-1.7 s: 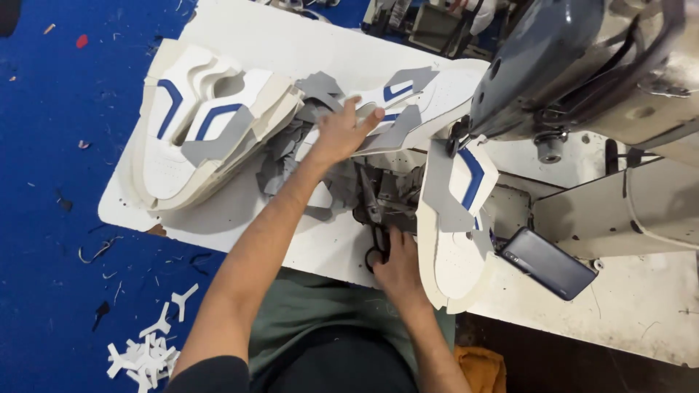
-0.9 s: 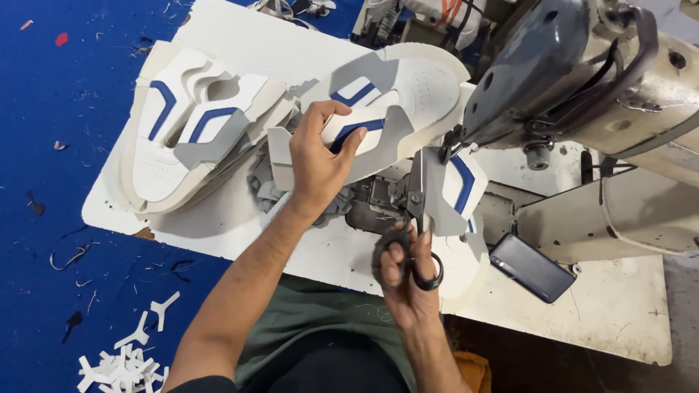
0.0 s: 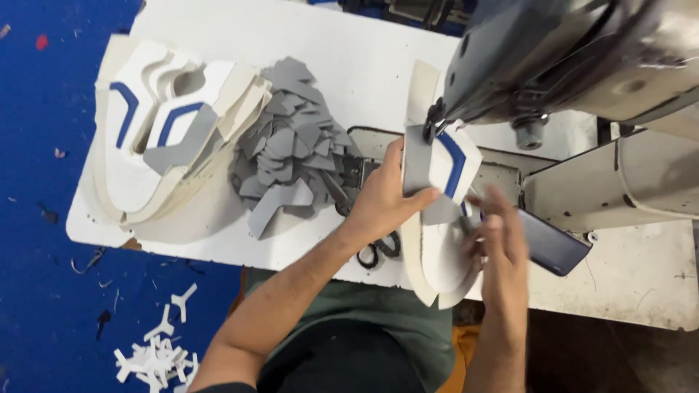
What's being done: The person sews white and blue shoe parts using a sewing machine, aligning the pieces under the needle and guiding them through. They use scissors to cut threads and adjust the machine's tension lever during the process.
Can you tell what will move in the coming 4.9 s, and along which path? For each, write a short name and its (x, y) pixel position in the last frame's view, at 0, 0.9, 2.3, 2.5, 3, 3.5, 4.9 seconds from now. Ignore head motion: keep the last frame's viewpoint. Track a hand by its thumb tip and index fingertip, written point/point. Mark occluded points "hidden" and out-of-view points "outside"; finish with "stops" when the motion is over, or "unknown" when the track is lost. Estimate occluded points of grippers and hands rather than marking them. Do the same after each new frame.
white and blue shoe upper: (442, 196) (437, 191) (451, 174) (453, 175) (427, 179) (415, 177) (441, 180)
left hand: (440, 191)/(409, 143) (427, 203)/(410, 161) (424, 150)/(421, 129) (426, 145)/(423, 122) (425, 160)/(410, 134) (424, 151)/(418, 128) (423, 130)/(425, 98)
right hand: (494, 215)/(490, 191) (440, 218)/(441, 209) (457, 189)/(470, 188) (461, 186)/(469, 182) (433, 184)/(439, 183) (431, 177)/(433, 176) (419, 247)/(440, 221)

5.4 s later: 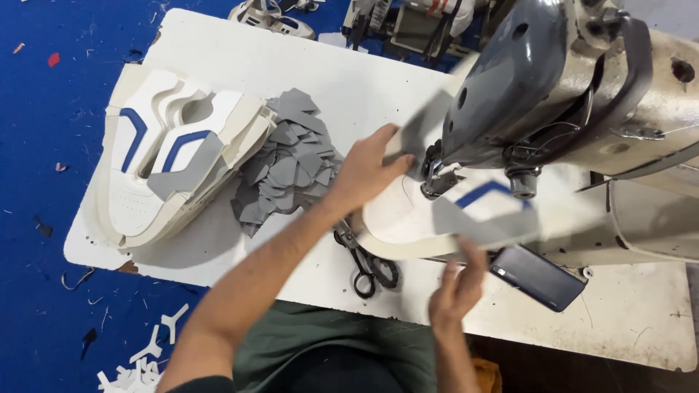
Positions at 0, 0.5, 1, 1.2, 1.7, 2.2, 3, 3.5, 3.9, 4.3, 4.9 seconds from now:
white and blue shoe upper: (442, 196) (429, 190) (429, 182) (425, 178) (400, 165) (399, 154) (409, 139) stops
white and blue shoe upper: (159, 153) (159, 153) (159, 153) (159, 153) (159, 153) (159, 153) (163, 150) (163, 167) (398, 272) (388, 255) (391, 244)
gray angled overlay piece: (277, 227) (277, 227) (277, 227) (277, 227) (277, 227) (277, 227) (277, 227) (277, 227) (277, 227) (297, 214) (340, 244)
left hand: (415, 167)/(410, 142) (403, 185)/(389, 168) (381, 153)/(388, 161) (398, 161)/(398, 157) (403, 187)/(397, 202) (407, 167)/(408, 175) (153, 160)/(99, 155) (158, 189)/(102, 172) (362, 277)/(358, 249) (320, 232)/(308, 212) (341, 263)/(339, 234)
right hand: (454, 256)/(464, 237) (651, 264)/(682, 260) unknown

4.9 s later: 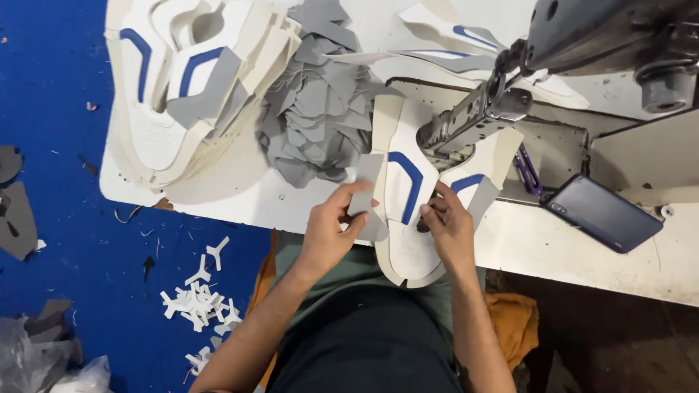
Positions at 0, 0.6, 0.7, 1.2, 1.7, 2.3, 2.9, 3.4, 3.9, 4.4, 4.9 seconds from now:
white and blue shoe upper: (428, 196) (429, 195) (427, 195) (425, 192) (425, 196) (414, 203) (415, 200) (427, 201) (425, 203) (409, 217) (406, 222)
gray angled overlay piece: (366, 199) (387, 198) (383, 197) (385, 192) (385, 193) (376, 205) (378, 196) (384, 198) (384, 198) (371, 222) (367, 229)
left hand: (369, 216)/(366, 183) (391, 218)/(381, 202) (393, 217)/(383, 200) (394, 213)/(382, 199) (389, 217)/(371, 189) (392, 218)/(389, 203) (401, 233)/(392, 202) (402, 234)/(395, 203) (404, 235)/(394, 203) (387, 214)/(385, 206) (384, 208)/(395, 203)
right hand: (423, 208)/(429, 182) (426, 203)/(430, 180) (428, 203)/(430, 180) (414, 222)/(427, 180) (414, 222)/(430, 182) (415, 237)/(433, 193) (414, 230)/(433, 190) (453, 213)/(440, 195) (416, 235)/(436, 195) (410, 250)/(442, 201) (414, 256)/(454, 210)

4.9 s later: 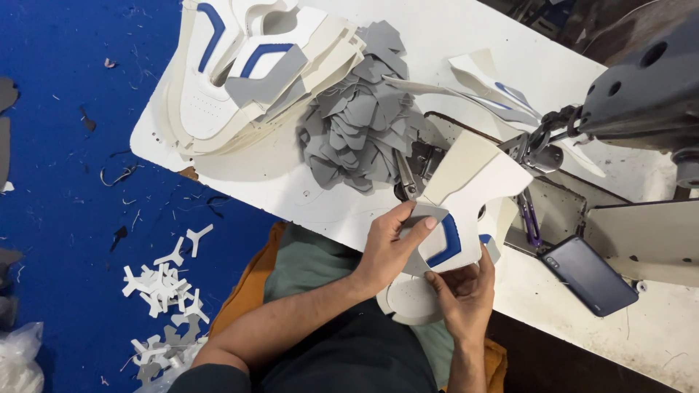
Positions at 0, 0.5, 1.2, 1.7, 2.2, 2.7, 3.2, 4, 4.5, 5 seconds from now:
white and blue shoe upper: (457, 235) (457, 260) (441, 189) (444, 191) (443, 189) (445, 187) (450, 170) (450, 173) (509, 220) (509, 219)
gray angled overlay piece: (419, 235) (467, 233) (463, 154) (461, 155) (460, 150) (462, 148) (449, 124) (448, 128) (492, 217) (499, 211)
left hand: (433, 220)/(438, 220) (490, 243)/(480, 229) (505, 174)/(518, 135) (507, 173)/(516, 137) (504, 173)/(515, 138) (505, 168)/(523, 130) (506, 151)/(524, 126) (512, 145)/(522, 121) (518, 185)/(507, 161) (526, 174)/(516, 145)
right hand: (431, 276)/(475, 240) (567, 286)/(640, 273) (550, 237)/(562, 218) (554, 234)/(563, 213) (552, 234)/(560, 213) (548, 233)/(558, 213) (548, 221)/(560, 200) (563, 206)/(573, 184) (587, 224)/(608, 197) (543, 230)/(561, 203)

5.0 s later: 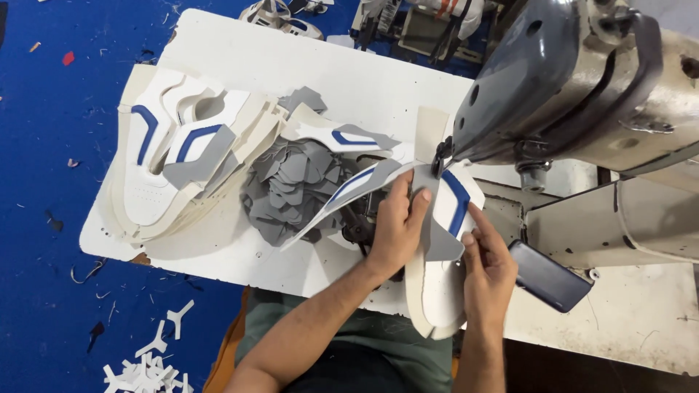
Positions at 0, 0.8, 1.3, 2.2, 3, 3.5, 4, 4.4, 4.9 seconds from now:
black-handled scissors: (362, 235) (369, 248) (390, 264) (393, 285) (366, 218) stops
white and blue shoe upper: (355, 162) (361, 160) (332, 142) (331, 115) hidden hidden hidden hidden hidden
white and blue shoe upper: (446, 229) (456, 216) (456, 216) (456, 216) (468, 239) (442, 222) (437, 221) (440, 221) (444, 216)
gray angled overlay piece: (433, 224) (435, 205) (435, 205) (435, 205) (420, 207) (416, 202) (416, 203) (423, 207) (426, 205)
left hand: (429, 191)/(421, 167) (362, 162)/(354, 153) (341, 181)/(322, 180) (335, 153)/(323, 165) (438, 229)/(419, 180) (433, 228)/(419, 183) (434, 226)/(418, 192) (435, 213)/(420, 187) (421, 209)/(416, 186)
right hand: (463, 235)/(473, 209) (376, 273)/(387, 240) (385, 291)/(394, 277) (382, 278)/(398, 259) (498, 288)/(525, 266) (450, 244)/(447, 239) (458, 243)/(445, 238) (446, 245)/(447, 248) (451, 238)/(455, 239)

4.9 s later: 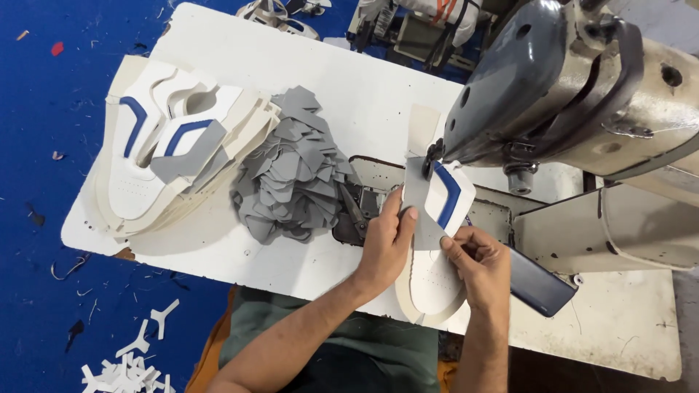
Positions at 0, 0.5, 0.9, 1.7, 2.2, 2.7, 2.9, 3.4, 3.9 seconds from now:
white and blue shoe upper: (437, 218) (439, 213) (420, 214) (404, 203) (414, 200) (438, 205) (441, 200) (437, 189) (435, 184)
gray angled overlay piece: (419, 207) (429, 197) (422, 193) (419, 174) (425, 146) (425, 143) (423, 143) (399, 153) (394, 148)
left hand: (415, 209)/(411, 188) (421, 184)/(420, 166) (422, 163)/(423, 162) (420, 176)/(419, 149) (421, 161)/(414, 139) (420, 159)/(411, 135) (419, 159)/(412, 136) (410, 177)/(397, 151) (411, 178)/(390, 152)
right hand: (443, 240)/(447, 241) (451, 219)/(455, 217) (435, 215)/(438, 219) (425, 196)/(418, 207) (449, 251)/(451, 238) (442, 262)/(459, 236) (457, 254)/(471, 228) (504, 219)/(500, 199) (663, 263)/outside

